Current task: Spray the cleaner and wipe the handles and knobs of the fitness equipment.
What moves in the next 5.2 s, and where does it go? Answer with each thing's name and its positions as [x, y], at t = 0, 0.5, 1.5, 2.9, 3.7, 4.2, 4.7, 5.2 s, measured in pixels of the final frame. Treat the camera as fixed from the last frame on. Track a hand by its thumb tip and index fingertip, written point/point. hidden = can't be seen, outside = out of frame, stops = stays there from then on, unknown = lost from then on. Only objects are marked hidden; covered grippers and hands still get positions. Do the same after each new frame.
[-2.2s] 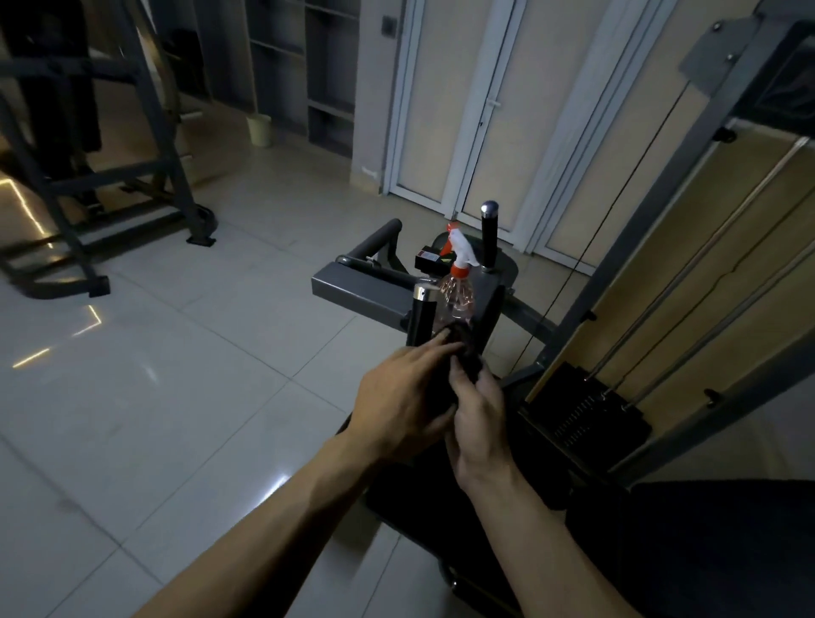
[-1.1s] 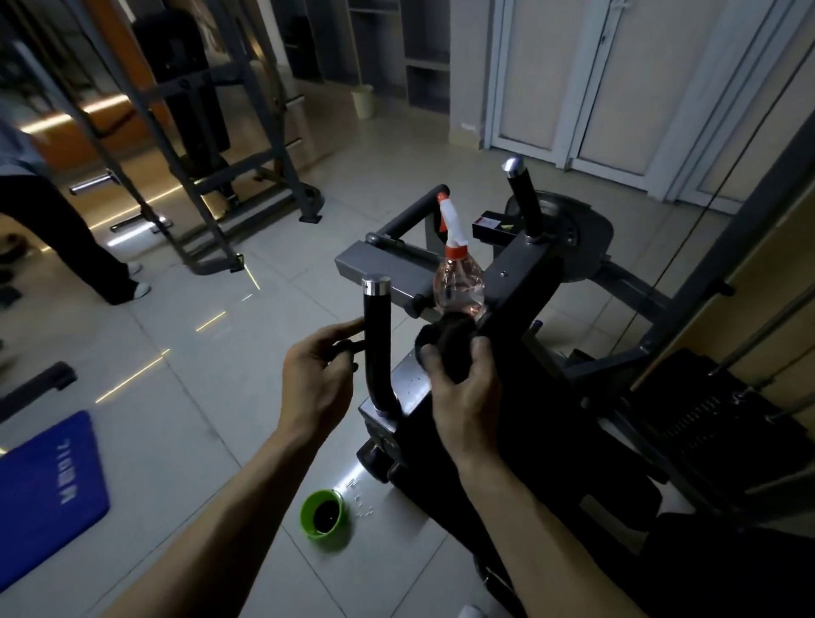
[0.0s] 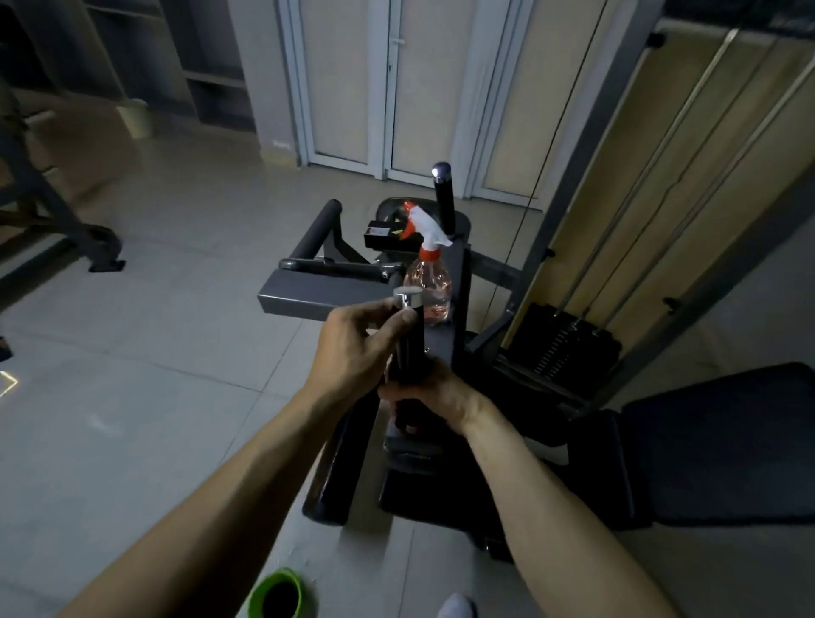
black cleaning cloth: [410, 380] [412, 373] [456, 303] [416, 321] [385, 326] [422, 460] [414, 455] [412, 309]
left hand: [416, 307]/[423, 304] [412, 309]/[420, 304] [376, 385]/[385, 377] [409, 400]/[405, 406] [380, 445]/[395, 428] [362, 439]/[373, 419] [383, 458]/[411, 441] [363, 298]/[382, 298]
right hand: [381, 393]/[388, 390] [377, 365]/[388, 377] [415, 287]/[453, 275] [386, 315]/[422, 283] [396, 349]/[372, 325] [432, 466]/[414, 466] [432, 413]/[426, 412] [427, 289]/[435, 279]

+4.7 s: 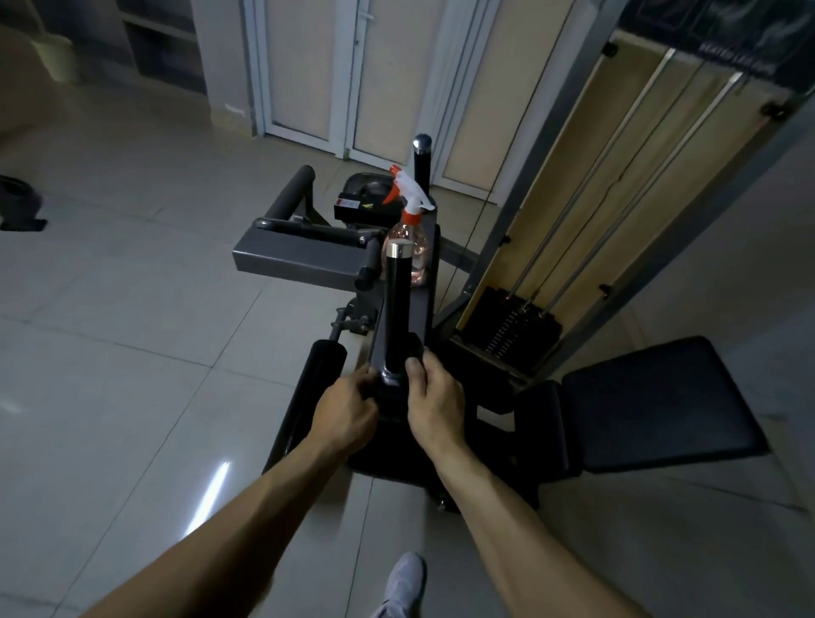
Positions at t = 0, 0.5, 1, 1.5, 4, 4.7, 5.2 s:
black cleaning cloth: [396, 395] [416, 246] [365, 196] [400, 185] [497, 137] [426, 177] [431, 153]
left hand: [367, 398]/[392, 384] [377, 230]/[384, 239] [368, 170]/[361, 165] [411, 166]/[405, 159] [468, 82]/[453, 92] [436, 150]/[430, 140] [428, 153]/[424, 143]
right hand: [414, 357]/[407, 359] [431, 229]/[438, 221] [460, 206]/[459, 171] [398, 217]/[396, 188] [495, 130]/[500, 119] [435, 161]/[423, 167] [432, 134]/[417, 143]

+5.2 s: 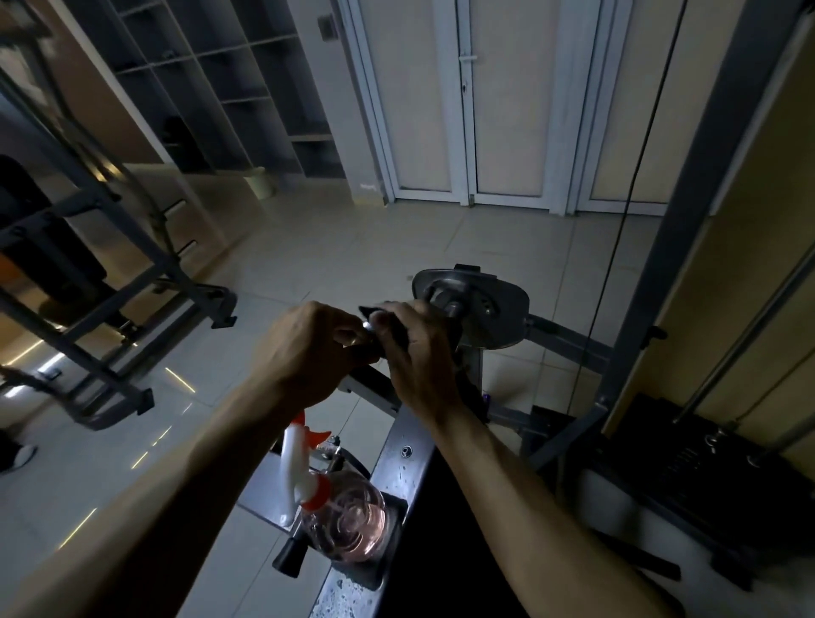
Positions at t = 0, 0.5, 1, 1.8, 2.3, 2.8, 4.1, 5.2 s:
black cleaning cloth: [395, 334] [433, 362] [429, 339] [424, 362] [362, 276] [398, 357] [391, 356] [379, 389]
left hand: [373, 350]/[373, 328] [376, 343]/[374, 320] [376, 345]/[379, 326] [367, 346]/[371, 325] [358, 330]/[350, 251] [376, 371]/[389, 349] [343, 330]/[362, 323] [351, 378]/[370, 387]
right hand: [381, 314]/[378, 317] [444, 341]/[445, 336] [436, 331]/[446, 304] [412, 374]/[419, 353] [351, 278]/[374, 256] [429, 393]/[432, 362] [426, 398]/[440, 376] [371, 407]/[379, 395]

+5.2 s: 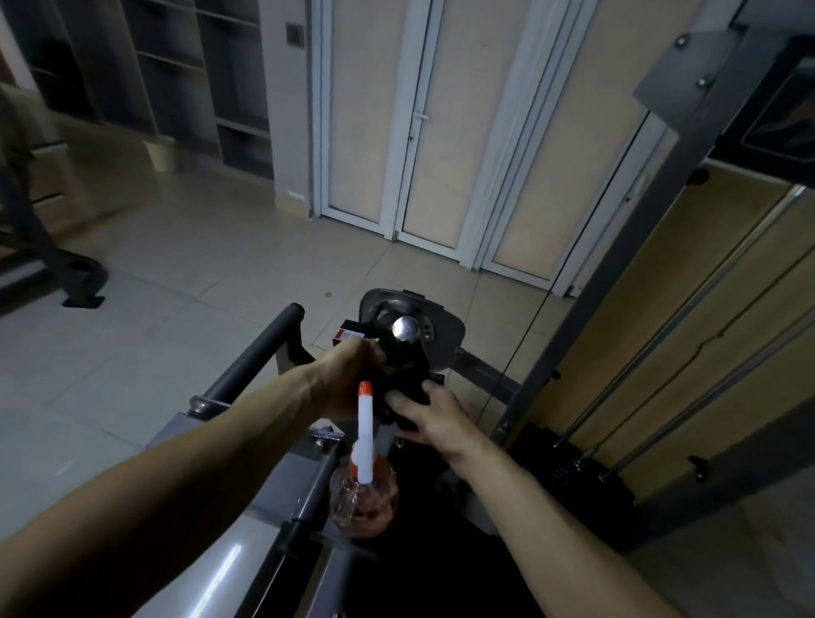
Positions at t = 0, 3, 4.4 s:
black cleaning cloth: [401, 380] [422, 342] [390, 334]
left hand: [384, 366]/[395, 377] [428, 343]/[415, 328] [350, 323]/[356, 316]
right hand: [391, 396]/[392, 387] [413, 317]/[423, 340] [376, 333]/[376, 321]

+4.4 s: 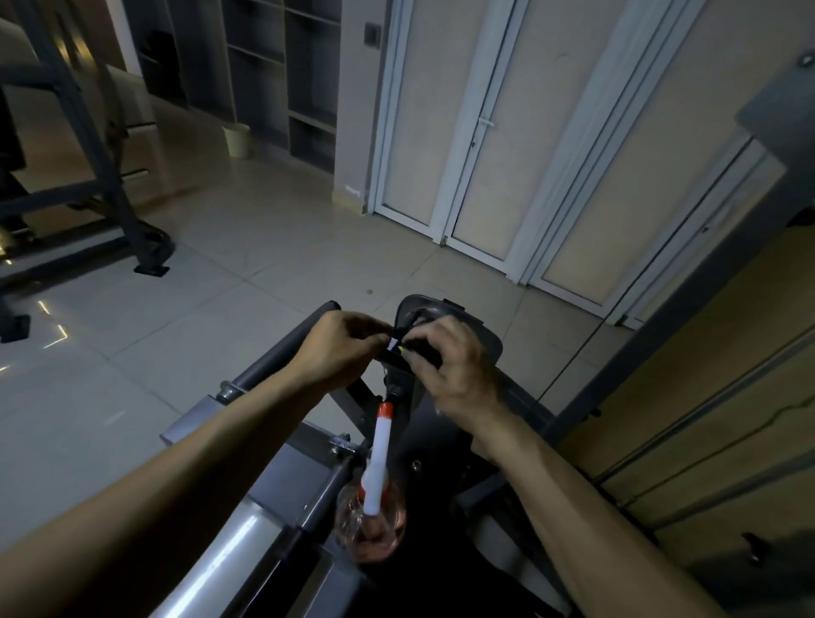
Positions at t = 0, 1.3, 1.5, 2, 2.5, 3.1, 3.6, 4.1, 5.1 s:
clear spray bottle with red and white trigger: [371, 507] [371, 507] [368, 505] [342, 536] outside outside outside [101, 596] [346, 457]
black cleaning cloth: [422, 353] [323, 315] [313, 359] [173, 513] outside outside outside [204, 434] [351, 376]
left hand: [382, 335]/[389, 328] [346, 336]/[333, 292] [338, 375]/[323, 348] [210, 529]/[193, 475] outside outside outside [197, 456]/[204, 451] [347, 389]/[354, 387]
right hand: [407, 350]/[409, 337] [377, 454]/[404, 361] [335, 523]/[389, 401] [302, 492]/[344, 416] outside outside outside [147, 511]/[147, 520] [355, 414]/[383, 439]

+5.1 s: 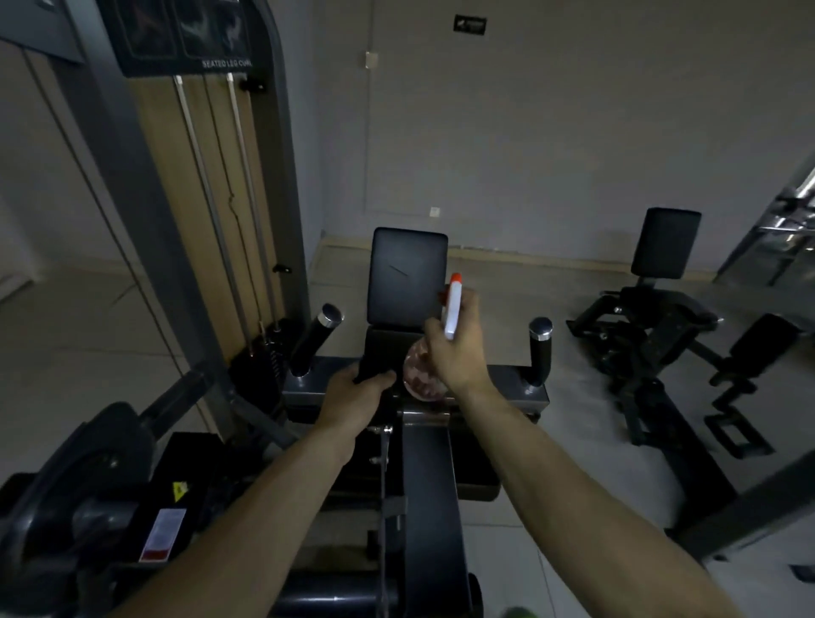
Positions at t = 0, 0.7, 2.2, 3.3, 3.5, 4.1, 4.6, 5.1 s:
black cleaning cloth: [376, 380] [396, 411] [462, 413] [466, 436] [465, 433] [462, 423] stops
left hand: [394, 369]/[390, 364] [414, 384]/[416, 394] [419, 427]/[434, 417] stops
right hand: [433, 322]/[445, 296] [445, 370]/[450, 341] [451, 420]/[449, 397] [479, 422]/[464, 433] [480, 415]/[468, 422] [473, 405]/[464, 408] [467, 397]/[456, 408] [455, 411]/[450, 399]

